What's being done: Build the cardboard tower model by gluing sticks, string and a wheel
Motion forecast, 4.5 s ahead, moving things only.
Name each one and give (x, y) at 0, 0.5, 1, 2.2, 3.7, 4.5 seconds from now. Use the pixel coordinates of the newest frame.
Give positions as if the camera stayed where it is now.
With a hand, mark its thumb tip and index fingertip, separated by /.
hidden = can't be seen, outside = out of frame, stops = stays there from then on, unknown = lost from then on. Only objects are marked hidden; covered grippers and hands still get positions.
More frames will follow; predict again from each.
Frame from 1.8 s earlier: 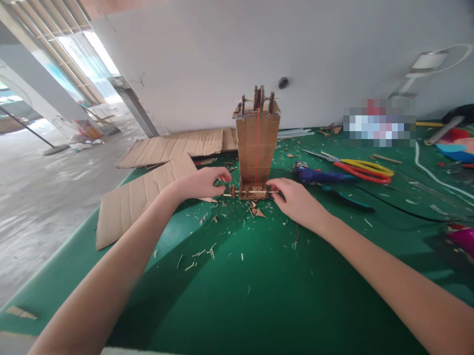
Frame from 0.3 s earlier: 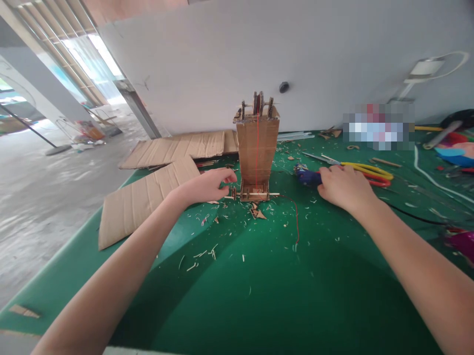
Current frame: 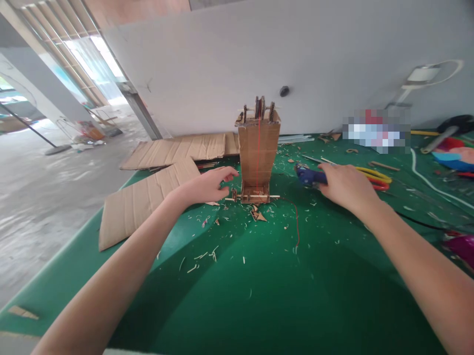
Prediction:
blue hot glue gun: (313, 177) (293, 208) (260, 226) (256, 220) stops
left hand: (226, 190)/(236, 180) (222, 187)/(233, 176) (225, 192)/(234, 187) (227, 193)/(233, 193) (229, 192)/(235, 196) (234, 200)/(237, 193)
right hand: (323, 181)/(320, 171) (302, 209)/(288, 189) (278, 230)/(264, 217) (273, 225)/(270, 219) stops

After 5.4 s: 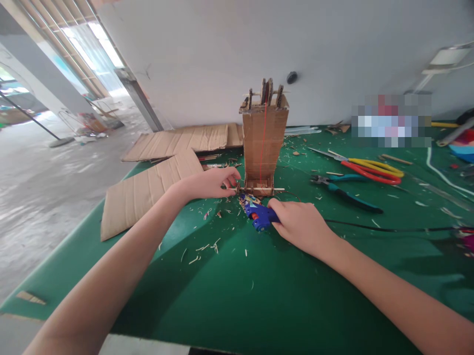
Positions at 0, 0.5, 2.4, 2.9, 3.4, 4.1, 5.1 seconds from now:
blue hot glue gun: (258, 214) (261, 214) hidden (317, 168) (304, 177) (302, 180) (298, 173)
left hand: (235, 192)/(238, 182) (233, 190)/(239, 185) (308, 346)/(329, 328) unknown
right hand: (277, 219)/(274, 214) (279, 218)/(268, 207) unknown

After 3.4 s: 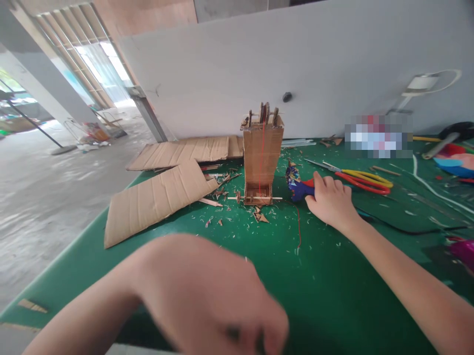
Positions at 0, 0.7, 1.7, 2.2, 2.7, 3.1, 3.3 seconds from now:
left hand: outside (226, 201)/(230, 197) (241, 185)/(257, 176) (234, 180)/(254, 170) (234, 183)/(252, 180) (243, 181)/(254, 175) (241, 180)/(253, 176)
right hand: (309, 193)/(315, 174) (308, 195)/(308, 178) (280, 197)/(279, 200) (283, 198)/(278, 200) (283, 199)/(279, 200) (266, 187)/(268, 184) (260, 182)/(263, 191)

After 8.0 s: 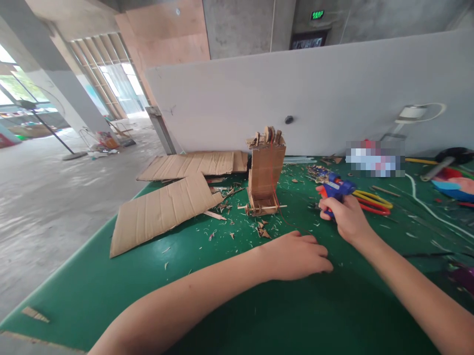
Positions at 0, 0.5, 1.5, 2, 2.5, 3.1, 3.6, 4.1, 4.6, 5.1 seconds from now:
blue hot glue gun: (333, 187) (324, 198) (328, 201) (344, 206) (436, 197) (445, 192) (331, 212) (341, 203) (333, 207) (330, 209)
thin red string: (265, 187) (266, 189) (268, 184) (264, 187) (252, 176) (216, 171) (255, 177) (259, 185) stops
left hand: (318, 266)/(325, 270) (332, 266)/(330, 270) (283, 218)/(284, 215) (273, 219)/(278, 222) (233, 185)/(237, 184) (156, 170)/(163, 166) (240, 200)/(244, 196) (270, 228)/(273, 214) (271, 224)/(271, 222) (268, 227)/(265, 233)
right hand: (318, 199)/(316, 192) (306, 204)/(306, 198) (311, 207)/(307, 205) (321, 206)/(315, 210) (408, 182)/(399, 188) outside/(429, 186) (315, 217)/(318, 214) (321, 208)/(323, 213) (315, 212)/(322, 218) (314, 215)/(319, 218)

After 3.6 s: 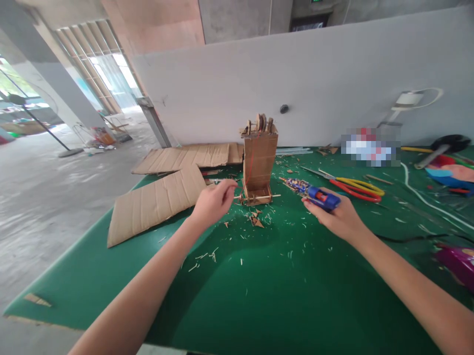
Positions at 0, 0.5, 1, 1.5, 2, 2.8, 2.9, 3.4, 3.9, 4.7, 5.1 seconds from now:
blue hot glue gun: (317, 196) (326, 188) (319, 192) (315, 195) (311, 197) (309, 199) (309, 200) (308, 199) (306, 199) (311, 197) (304, 200)
thin red string: (248, 168) (253, 176) (250, 177) (248, 175) (249, 174) (247, 174) (247, 175) (244, 176) (243, 176) (243, 182) (242, 181)
left hand: (231, 189)/(235, 186) (261, 216)/(265, 203) (263, 212)/(264, 211) (258, 215)/(256, 221) (261, 207)/(261, 208) (258, 214)/(256, 215) (255, 215)/(253, 217) (238, 225)/(236, 230) (224, 210)/(212, 215) (270, 263)/(283, 273) (231, 229)/(226, 235)
right hand: (304, 204)/(307, 201) (310, 195)/(313, 200) (305, 199)/(311, 205) (304, 202)/(309, 205) (300, 205)/(304, 207) (299, 207)/(303, 207) (299, 207)/(302, 207) (299, 207)/(302, 207) (299, 207)/(302, 208) (296, 205)/(296, 205) (290, 209)/(288, 208)

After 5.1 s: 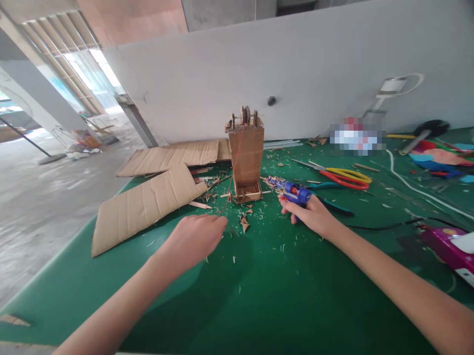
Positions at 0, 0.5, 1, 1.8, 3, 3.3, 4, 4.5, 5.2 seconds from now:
blue hot glue gun: (293, 193) (293, 193) (292, 193) (302, 190) (299, 200) (300, 201) stops
thin red string: (232, 177) (232, 176) (227, 179) (247, 172) (246, 168) stops
left hand: (221, 228)/(216, 235) (191, 196)/(190, 200) (185, 166)/(188, 170) (268, 213)/(265, 219) (250, 201)/(251, 203) (251, 201)/(251, 203) (251, 202)/(252, 204) stops
right hand: (280, 203)/(279, 202) (280, 202)/(277, 200) (280, 203)/(277, 201) (288, 195)/(284, 198) (285, 208)/(287, 220) (285, 209)/(287, 220) (282, 214)/(286, 221) (282, 213)/(287, 224) (283, 215)/(288, 226)

